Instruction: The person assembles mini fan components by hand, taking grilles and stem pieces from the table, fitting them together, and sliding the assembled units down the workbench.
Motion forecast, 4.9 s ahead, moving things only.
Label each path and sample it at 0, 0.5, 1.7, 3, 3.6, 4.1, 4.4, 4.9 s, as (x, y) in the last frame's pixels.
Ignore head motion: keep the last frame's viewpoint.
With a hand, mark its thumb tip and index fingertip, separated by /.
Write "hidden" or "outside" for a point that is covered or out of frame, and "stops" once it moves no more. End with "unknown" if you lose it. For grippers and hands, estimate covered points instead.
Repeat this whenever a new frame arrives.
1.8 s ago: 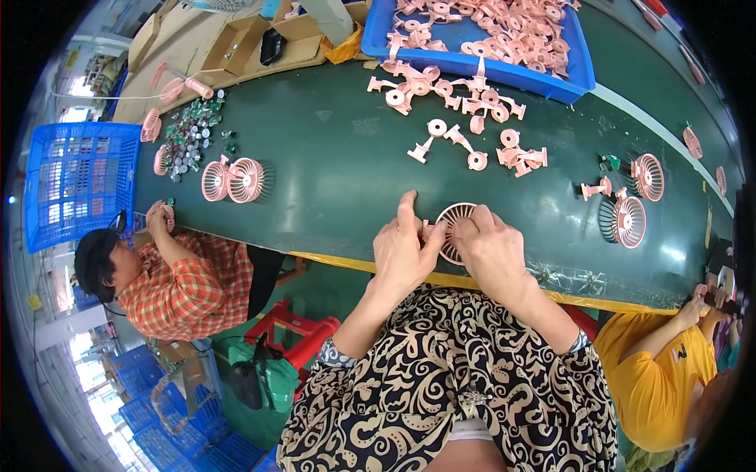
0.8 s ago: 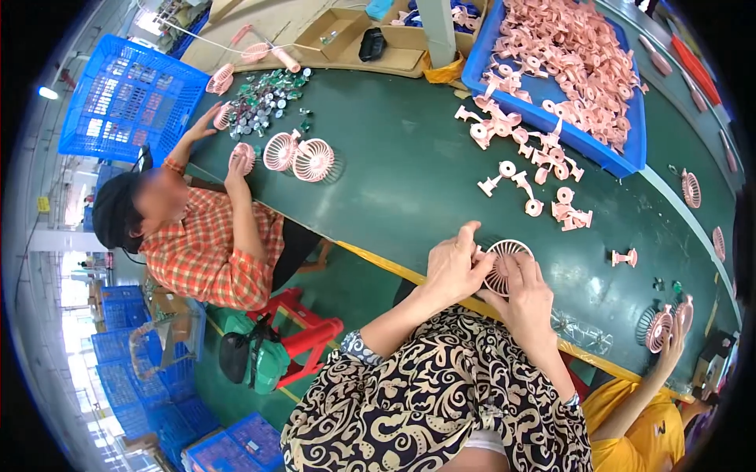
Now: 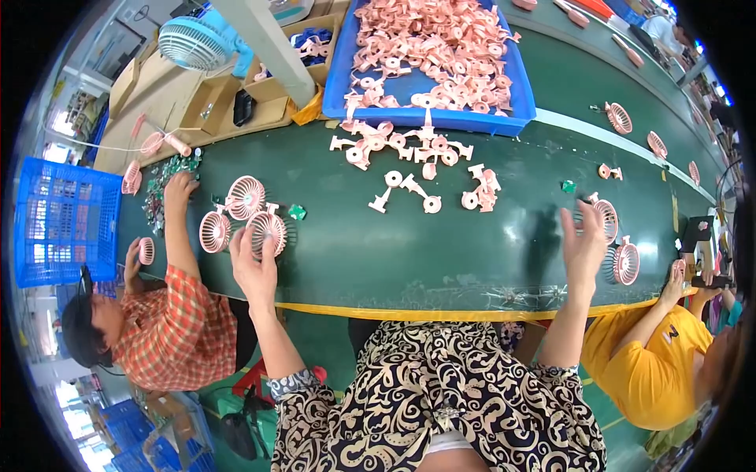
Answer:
pink fan grille: (265, 234) (339, 255) (391, 263) (420, 263) (506, 238) (583, 217) stops
pink fan grille: (246, 197) (246, 197) (246, 197) (246, 197) (246, 197) (296, 225) (367, 253) (382, 257)
pink plastic stem piece: (610, 172) (610, 172) (506, 238) (414, 263) hidden hidden hidden hidden
left hand: (264, 237)/(248, 226) (346, 289)/(342, 274) (362, 273)/(357, 265) (403, 261)/(378, 240) (303, 213)/(286, 195) (325, 248)/(312, 229) (394, 288)/(385, 263) (407, 294)/(400, 268)
right hand: (565, 213)/(579, 202) (553, 181)/(555, 179) (513, 246)/(514, 234) (423, 269)/(428, 263) (497, 263)/(509, 237) (534, 201)/(536, 194) (500, 180)/(505, 172) (493, 182)/(494, 157)

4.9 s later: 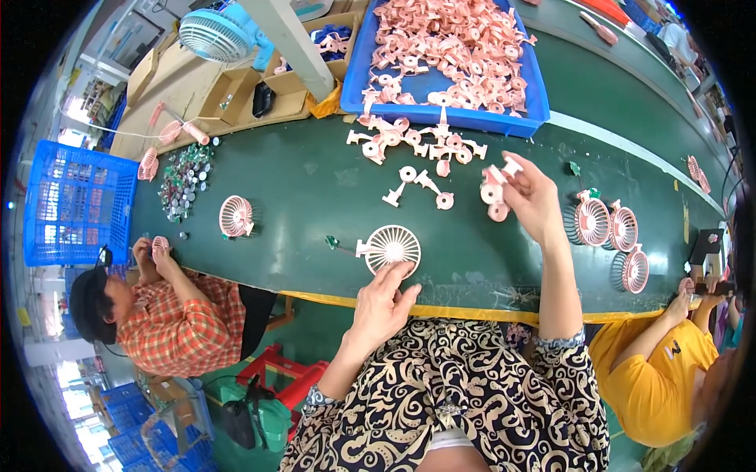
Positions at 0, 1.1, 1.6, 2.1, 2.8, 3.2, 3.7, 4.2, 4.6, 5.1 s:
pink fan grille: (392, 251) (404, 261) (420, 264) (420, 268) (416, 269) (540, 238) (586, 240) stops
pink fan grille: (236, 216) (236, 216) (236, 216) (236, 216) (236, 216) (236, 216) (308, 224) (385, 261) (374, 252) (377, 259)
pink plastic stem piece: (508, 171) (535, 225) (490, 241) (408, 271) hidden hidden hidden hidden hidden hidden
pink plastic stem piece: hidden (475, 212) (475, 212) (475, 212) (475, 212) (475, 212) (476, 204) (485, 235) (518, 237) (524, 242)
left hand: (415, 289)/(410, 264) (377, 271)/(371, 255) (382, 272)/(379, 267) (383, 273)/(383, 271) (405, 262)/(391, 244) (270, 211)/(242, 209) (334, 250)/(316, 246) (381, 286)/(369, 246) (365, 274)/(344, 249) (348, 269)/(341, 254)
right hand: (505, 182)/(507, 157) (539, 222)/(547, 207) (494, 254)/(502, 237) (421, 274)/(425, 264) (422, 287)/(424, 263) (532, 258)/(546, 239) (496, 222)/(490, 208) (481, 234)/(485, 212) (526, 233)/(532, 218) (529, 243)/(538, 227)

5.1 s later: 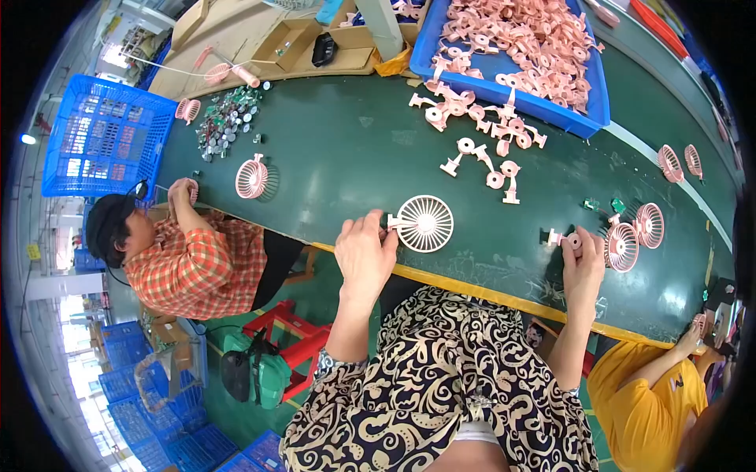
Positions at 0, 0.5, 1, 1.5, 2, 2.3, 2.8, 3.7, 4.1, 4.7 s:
pink fan grille: (424, 223) (463, 234) (468, 236) (466, 238) (524, 228) (619, 225) (628, 230) stops
pink fan grille: (250, 178) (250, 178) (250, 178) (250, 178) (250, 178) (250, 178) (279, 187) (432, 221) (453, 224) (463, 236)
pink plastic stem piece: (563, 240) (529, 233) (448, 241) hidden hidden hidden hidden hidden hidden hidden
pink plastic stem piece: (510, 181) (510, 181) (510, 181) (510, 181) (510, 181) (510, 181) (514, 173) (549, 225) (569, 228) (445, 238)
left hand: (388, 231)/(383, 214) (419, 237)/(418, 237) (426, 240)/(425, 240) (439, 235)/(424, 214) (418, 223)/(413, 208) (360, 200)/(355, 190) (289, 198)/(279, 193) (395, 225)/(403, 195) (405, 225)/(403, 218) (413, 239)/(412, 237)
right hand: (569, 241)/(580, 228) (531, 243)/(541, 226) (461, 246)/(468, 235) (465, 252)/(466, 243) (505, 262)/(516, 243) (606, 237)/(617, 231) (509, 192)/(520, 183) (552, 225)/(566, 202) (567, 236)/(577, 222) (451, 253)/(456, 241)

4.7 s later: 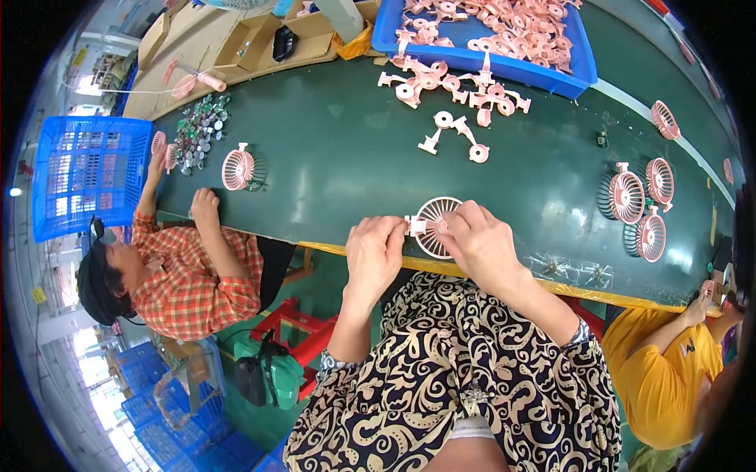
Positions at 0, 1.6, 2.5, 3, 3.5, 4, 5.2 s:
pink fan grille: (441, 227) (440, 225) (442, 225) (473, 218) (614, 188) stops
pink fan grille: (237, 169) (237, 169) (237, 169) (237, 169) (256, 168) (428, 212) (455, 231)
pink plastic stem piece: (471, 139) (471, 139) (471, 139) (471, 139) (471, 139) (476, 136) (478, 210)
left hand: (400, 225)/(399, 223) (429, 221)/(400, 190) (427, 215)/(401, 190) (380, 183)/(365, 167) (288, 169)/(271, 174) (439, 246)/(422, 208) (418, 234)/(411, 226)
right hand: (441, 235)/(446, 222) (446, 230)/(447, 223) (442, 236)/(448, 226) (468, 247)/(481, 213) (580, 183)/(592, 172) (483, 160)/(482, 150) (484, 224)/(492, 206)

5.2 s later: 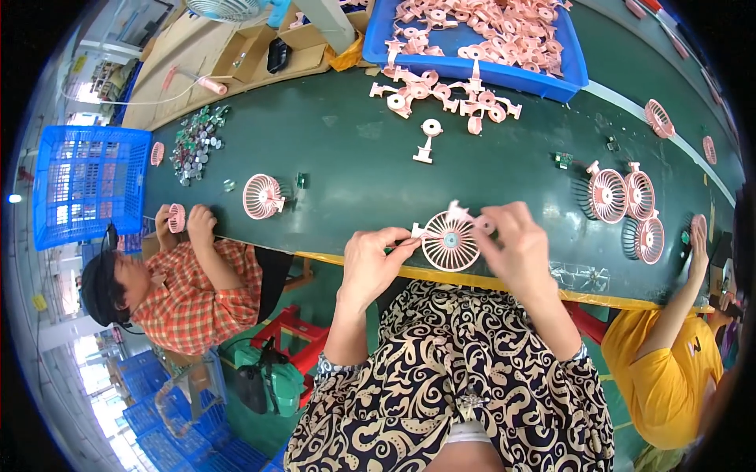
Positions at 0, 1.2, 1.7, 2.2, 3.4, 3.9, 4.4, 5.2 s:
pink fan grille: (450, 240) (451, 238) (446, 238) (446, 238) (556, 193) (627, 179) stops
pink fan grille: (262, 196) (262, 196) (262, 196) (262, 196) (265, 196) (383, 201) (417, 201) (446, 221)
pink plastic stem piece: (471, 218) (438, 235) (434, 241) hidden hidden hidden hidden hidden
pink plastic stem piece: hidden hidden hidden hidden hidden hidden (534, 160) (472, 217)
left hand: (414, 243)/(407, 235) (409, 239)/(406, 235) (409, 241)/(409, 238) (430, 233)/(415, 209) (291, 201)/(278, 196) (386, 230)/(378, 224) (386, 223)/(377, 204) (401, 225)/(402, 220)
right hand: (479, 231)/(487, 214) (451, 244)/(458, 228) (452, 248)/(456, 235) (456, 246)/(462, 243) (544, 219)/(560, 196) (536, 132)/(539, 118) (533, 152)/(530, 133) (477, 227)/(483, 208)

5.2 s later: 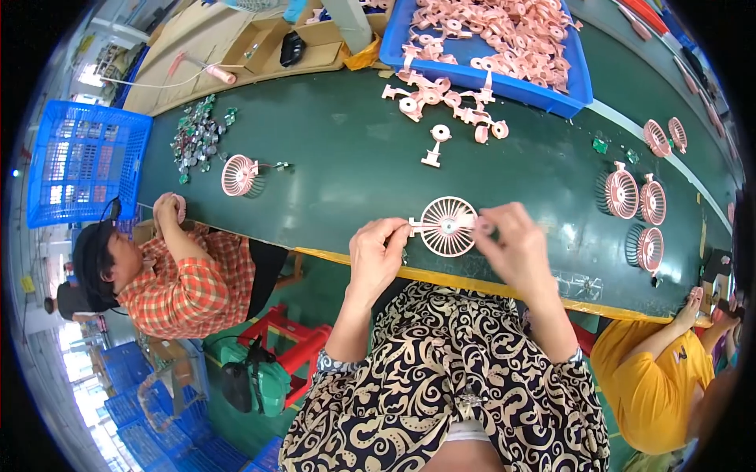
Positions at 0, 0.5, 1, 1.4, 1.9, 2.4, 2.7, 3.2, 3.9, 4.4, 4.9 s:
pink fan grille: (449, 225) (450, 229) (452, 226) (468, 230) (619, 203) (625, 202) stops
pink fan grille: (239, 175) (239, 175) (239, 175) (239, 175) (239, 175) (239, 175) (255, 166) (302, 184) (315, 189) stops
pink fan grille: hidden hidden hidden hidden (268, 170) (267, 170) (277, 172) (307, 191) (420, 207) (454, 221) (453, 219)
pink plastic stem piece: (475, 223) (434, 231) hidden hidden hidden hidden hidden hidden hidden hidden hidden
pink plastic stem piece: (496, 127) (496, 127) (496, 127) (496, 127) (496, 127) (500, 129) (504, 136) (529, 208) (532, 212) (457, 224) (445, 212)
left hand: (404, 227)/(405, 222) (411, 228)/(410, 228) (426, 219)/(410, 197) (438, 221)/(425, 202) (333, 184)/(329, 174) (296, 176)/(276, 163) (275, 174)/(264, 168) (344, 200)/(321, 170) (438, 239)/(395, 184) (428, 251)/(423, 206) (413, 236)/(410, 228)
right hand: (479, 232)/(486, 215) (447, 237)/(451, 227) (451, 234)/(455, 228) (462, 264)/(467, 230) (605, 208)/(618, 201) (503, 141)/(507, 128) (514, 144)/(513, 132) (535, 216)/(539, 206) (534, 221)/(544, 204) (460, 229)/(469, 214) (454, 223)/(461, 207)

